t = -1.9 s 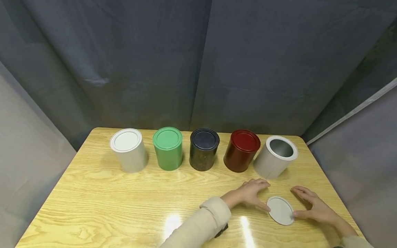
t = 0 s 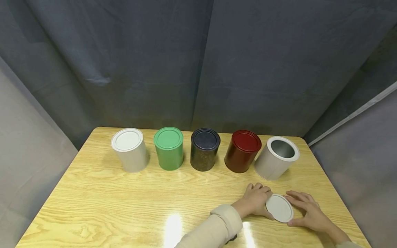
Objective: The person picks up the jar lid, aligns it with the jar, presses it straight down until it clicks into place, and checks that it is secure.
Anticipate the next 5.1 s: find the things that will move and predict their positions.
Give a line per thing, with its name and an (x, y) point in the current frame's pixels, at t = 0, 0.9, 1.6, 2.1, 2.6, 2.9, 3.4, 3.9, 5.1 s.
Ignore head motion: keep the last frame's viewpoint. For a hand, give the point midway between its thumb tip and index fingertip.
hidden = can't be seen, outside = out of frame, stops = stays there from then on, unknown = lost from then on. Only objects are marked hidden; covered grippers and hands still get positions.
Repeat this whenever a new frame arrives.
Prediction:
off-white jar lid: (279, 208) (283, 202) (286, 198) (287, 195) (289, 189) (290, 185) (291, 178) (292, 168) (292, 143)
left hand: (277, 204) (279, 196) (282, 192) (282, 189) (283, 185) (285, 182) (286, 175) (286, 165) (285, 142)
right hand: (288, 207) (291, 202) (295, 198) (296, 195) (299, 190) (299, 187) (301, 180) (303, 169) (303, 145)

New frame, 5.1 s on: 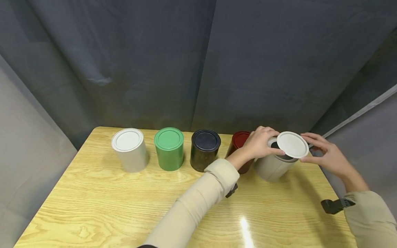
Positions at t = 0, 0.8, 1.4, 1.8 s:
off-white jar lid: (293, 145) (286, 147) (284, 148) (283, 150)
left hand: (285, 143) (281, 144) (279, 145) (278, 147)
right hand: (303, 147) (296, 148) stops

